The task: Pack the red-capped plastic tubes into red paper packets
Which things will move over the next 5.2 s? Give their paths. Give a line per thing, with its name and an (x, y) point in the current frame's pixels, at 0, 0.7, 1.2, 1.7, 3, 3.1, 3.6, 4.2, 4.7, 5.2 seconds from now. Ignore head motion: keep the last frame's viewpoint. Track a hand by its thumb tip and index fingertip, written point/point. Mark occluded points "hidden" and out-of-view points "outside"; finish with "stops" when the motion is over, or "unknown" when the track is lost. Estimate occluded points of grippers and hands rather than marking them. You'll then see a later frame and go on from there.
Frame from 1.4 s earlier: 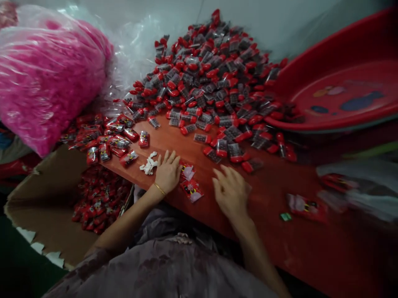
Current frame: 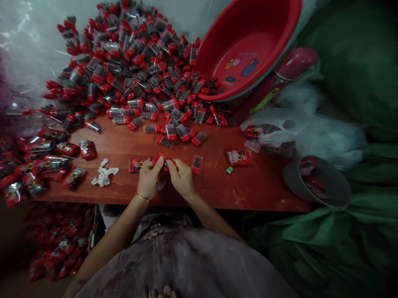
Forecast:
red printed packet: (163, 161) (167, 161) (167, 167) (165, 165) (150, 163) (147, 162) hidden hidden hidden hidden
red printed packet: hidden hidden hidden hidden hidden hidden (138, 167) (144, 160) (153, 160) (149, 155)
red-capped plastic tube: (197, 164) (198, 168) (182, 177) (180, 174) hidden hidden hidden hidden hidden hidden
left hand: (166, 159)/(165, 162) (168, 156)/(163, 164) (166, 161)/(163, 170) (170, 165)/(168, 165) (159, 166)/(166, 171) (156, 167)/(163, 170) (86, 152)/(98, 153) (145, 160)/(146, 157) (159, 158)/(159, 159) (148, 150)/(149, 154)
right hand: (168, 161)/(166, 169) (196, 173)/(191, 169) (182, 179)/(180, 182) (178, 176)/(178, 180) (158, 172)/(167, 172) (153, 172)/(161, 170) (145, 165)/(141, 159) (149, 163)/(146, 158) (160, 159)/(164, 171) (175, 135)/(165, 129)

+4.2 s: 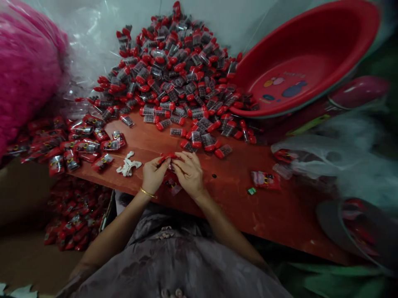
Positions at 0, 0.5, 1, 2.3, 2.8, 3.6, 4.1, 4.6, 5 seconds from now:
red printed packet: (169, 160) (178, 162) (175, 156) (183, 164) (181, 160) (149, 153) (137, 148) stops
red-capped plastic tube: (187, 147) (187, 147) (187, 147) (196, 177) (192, 171) hidden hidden hidden hidden
left hand: (171, 160)/(171, 157) (186, 160)/(185, 162) (175, 151)/(175, 155) (196, 171)/(188, 170) (191, 166)/(190, 170) (151, 152)/(155, 157) (166, 162)/(164, 155) (170, 161)/(169, 156) (174, 157)/(175, 159)
right hand: (174, 163)/(171, 158) (186, 162)/(187, 175) (201, 142)/(192, 134) (195, 174)/(192, 183) (192, 172)/(189, 176) (174, 158)/(178, 154) (177, 164)/(172, 155) (174, 163)/(170, 162) (178, 161)/(175, 164)

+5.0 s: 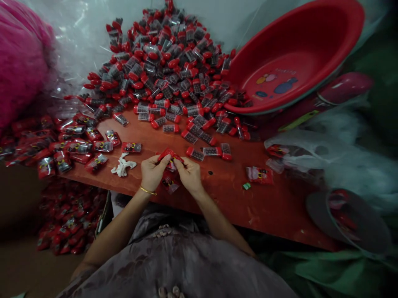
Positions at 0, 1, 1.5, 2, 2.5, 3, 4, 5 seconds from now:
red printed packet: (170, 158) (170, 156) (183, 165) (183, 161) (177, 162) (175, 160) (170, 165) hidden
red-capped plastic tube: (195, 154) (195, 156) (204, 176) (199, 173) (194, 172) (192, 169) hidden hidden
left hand: (170, 156)/(171, 157) (171, 151)/(167, 158) (183, 158)/(178, 163) (188, 166)/(185, 165) (188, 166)/(185, 168) (188, 164)/(188, 167) (180, 164)/(182, 167) (169, 167)/(166, 154)
right hand: (174, 160)/(171, 163) (194, 158)/(197, 155) (198, 178)/(196, 175) (195, 174)/(192, 171) (188, 171)/(186, 171) (190, 172)/(190, 168) (175, 170)/(185, 172) (175, 161)/(172, 159)

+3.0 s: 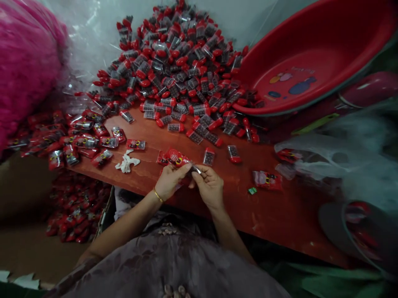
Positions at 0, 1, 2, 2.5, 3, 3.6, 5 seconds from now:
red printed packet: hidden hidden (174, 159) (178, 160) (184, 156) (182, 158) (180, 156)
red-capped plastic tube: (209, 156) (209, 156) (209, 156) (209, 156) (209, 156) (211, 159) (195, 169)
left hand: (191, 164)/(190, 167) (182, 163)/(184, 167) (172, 166)/(169, 153) (182, 160)/(183, 159) (186, 155)/(185, 154) (181, 151)/(176, 160) (188, 160)/(187, 165)
right hand: (193, 172)/(193, 168) (177, 169)/(187, 172) (179, 160)/(176, 158) (185, 160)/(180, 163) (190, 157)/(186, 164) (206, 163)/(208, 160) (189, 170)/(189, 170)

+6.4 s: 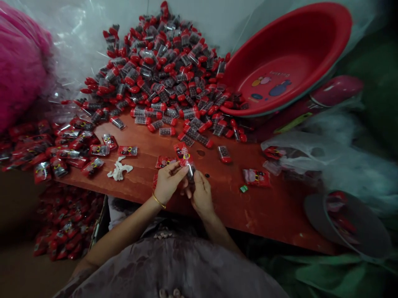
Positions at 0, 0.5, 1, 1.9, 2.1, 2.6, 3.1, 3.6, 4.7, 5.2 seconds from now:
red printed packet: (183, 156) (183, 158) (191, 160) hidden hidden hidden hidden hidden hidden hidden
red printed packet: (163, 162) (163, 162) (163, 162) (163, 162) (163, 162) (163, 162) (167, 163) (173, 159) (180, 158) (181, 160)
red-capped plastic tube: (225, 154) (225, 154) (225, 154) (220, 152) (215, 157) (201, 171) (201, 171) hidden hidden hidden
left hand: (189, 168)/(189, 168) (196, 167)/(197, 169) (201, 169)/(200, 176) (93, 137)/(112, 136) (145, 154)/(143, 149) (167, 165)/(160, 153) (168, 161)/(166, 155) (175, 157)/(171, 164) (180, 160)/(178, 156) (176, 153)/(172, 156)
right hand: (195, 171)/(187, 179) (192, 176)/(185, 176) (199, 174)/(191, 179) (213, 154)/(222, 146) (185, 161)/(189, 149) (175, 166)/(169, 161) (175, 163)/(170, 160) (181, 156)/(177, 154) (190, 150)/(184, 157) (197, 158)/(189, 155)

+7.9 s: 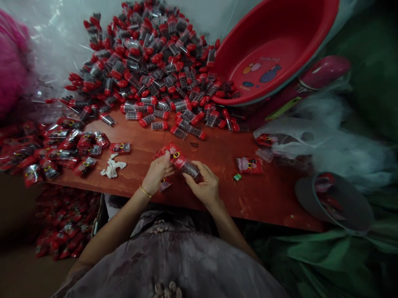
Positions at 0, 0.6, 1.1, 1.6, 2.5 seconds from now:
red-capped plastic tube: (188, 167) (190, 171) (187, 179) (191, 176) hidden
left hand: (172, 152)/(176, 160) (173, 150)/(168, 155) (181, 156)/(178, 162) (189, 166)/(184, 166) (188, 163)/(189, 166)
right hand: (186, 173)/(188, 164) (198, 174)/(191, 187) (194, 174)/(194, 192) (197, 171)/(196, 186) (190, 168)/(184, 174)

